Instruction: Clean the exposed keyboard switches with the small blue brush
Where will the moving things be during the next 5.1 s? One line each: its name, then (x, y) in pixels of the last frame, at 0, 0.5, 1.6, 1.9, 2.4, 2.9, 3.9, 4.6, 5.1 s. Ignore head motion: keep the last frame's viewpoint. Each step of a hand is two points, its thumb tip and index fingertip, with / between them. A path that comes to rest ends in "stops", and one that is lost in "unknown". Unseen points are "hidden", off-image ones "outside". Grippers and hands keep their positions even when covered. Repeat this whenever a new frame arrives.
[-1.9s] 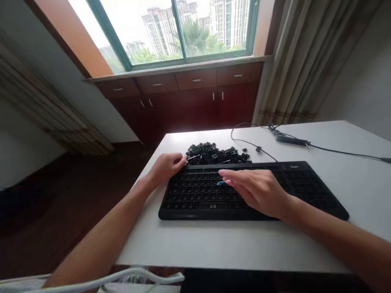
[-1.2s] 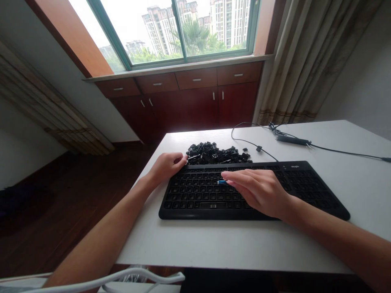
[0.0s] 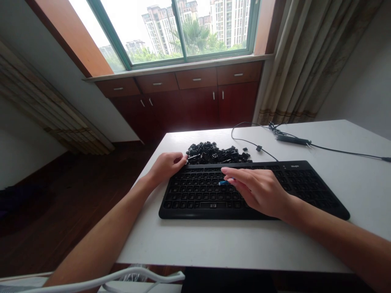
small blue brush: (225, 182) (227, 181) (231, 177) (231, 179) (232, 180) (235, 183) (236, 184) (235, 191) (234, 187)
right hand: (235, 185)/(224, 171) (236, 183)/(224, 169) (238, 177)/(229, 161) (236, 179)/(228, 161) (234, 184)/(231, 181) (234, 187)/(229, 183) (234, 189)/(233, 187) (235, 194)/(233, 192) (233, 191)/(231, 189)

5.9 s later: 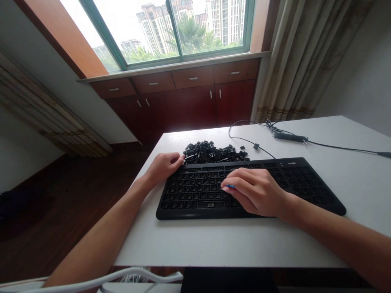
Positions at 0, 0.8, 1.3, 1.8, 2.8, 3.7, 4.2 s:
small blue brush: (230, 186) hidden hidden hidden (226, 178) stops
right hand: (228, 191)/(225, 189) (229, 189)/(217, 178) (230, 188)/(217, 177) (232, 185)/(217, 174) (230, 185)/(217, 167) stops

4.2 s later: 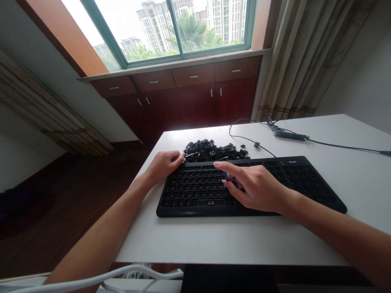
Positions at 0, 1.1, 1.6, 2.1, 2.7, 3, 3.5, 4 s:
small blue brush: (226, 177) (226, 177) (225, 179) (225, 184) (227, 180) (226, 181) (225, 183) (223, 185)
right hand: (230, 183)/(216, 165) (229, 184)/(216, 164) (231, 182)/(215, 167) (228, 188)/(217, 171) (232, 185)/(219, 169) (231, 185)/(218, 173) (231, 184)/(216, 173) (228, 187)/(222, 184)

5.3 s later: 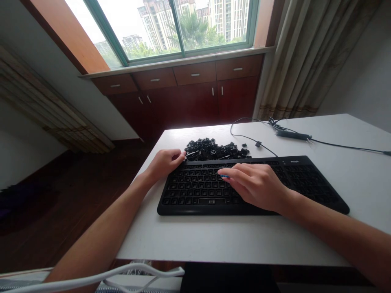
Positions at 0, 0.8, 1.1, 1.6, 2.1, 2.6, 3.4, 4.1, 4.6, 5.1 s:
right hand: (231, 181)/(221, 174) (229, 184)/(227, 181) (229, 184)/(235, 188) (228, 183)/(227, 182) (230, 186)/(236, 190) (229, 186)/(232, 188) (229, 186)/(228, 183) stops

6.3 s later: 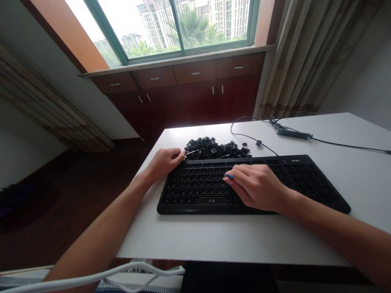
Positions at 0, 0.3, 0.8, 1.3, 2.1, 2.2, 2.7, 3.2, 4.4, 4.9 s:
small blue brush: (230, 177) (229, 178) (228, 176) (229, 176) (231, 175) (231, 174) (233, 169) (235, 168) (230, 171) (234, 169)
right hand: (231, 184)/(230, 183) (229, 185)/(229, 184) (229, 183)/(233, 185) (230, 184)/(231, 183) (231, 183)/(231, 183) (231, 181)/(235, 185) (232, 174)/(234, 178) (232, 170)/(233, 176) (230, 177)/(231, 181) (231, 172)/(230, 177)

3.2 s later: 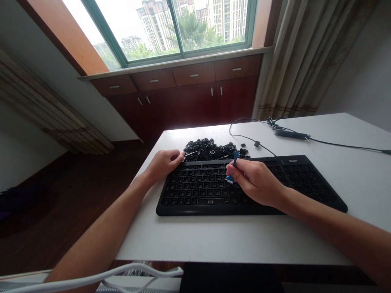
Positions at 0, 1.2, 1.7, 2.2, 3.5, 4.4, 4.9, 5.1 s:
small blue brush: (233, 168) (228, 171) (231, 170) (226, 177) (231, 169) stops
right hand: (229, 170)/(231, 176) (227, 178)/(229, 181) (228, 172)/(228, 177) (224, 180)/(221, 180) (229, 174)/(228, 175) (225, 177)/(232, 179) stops

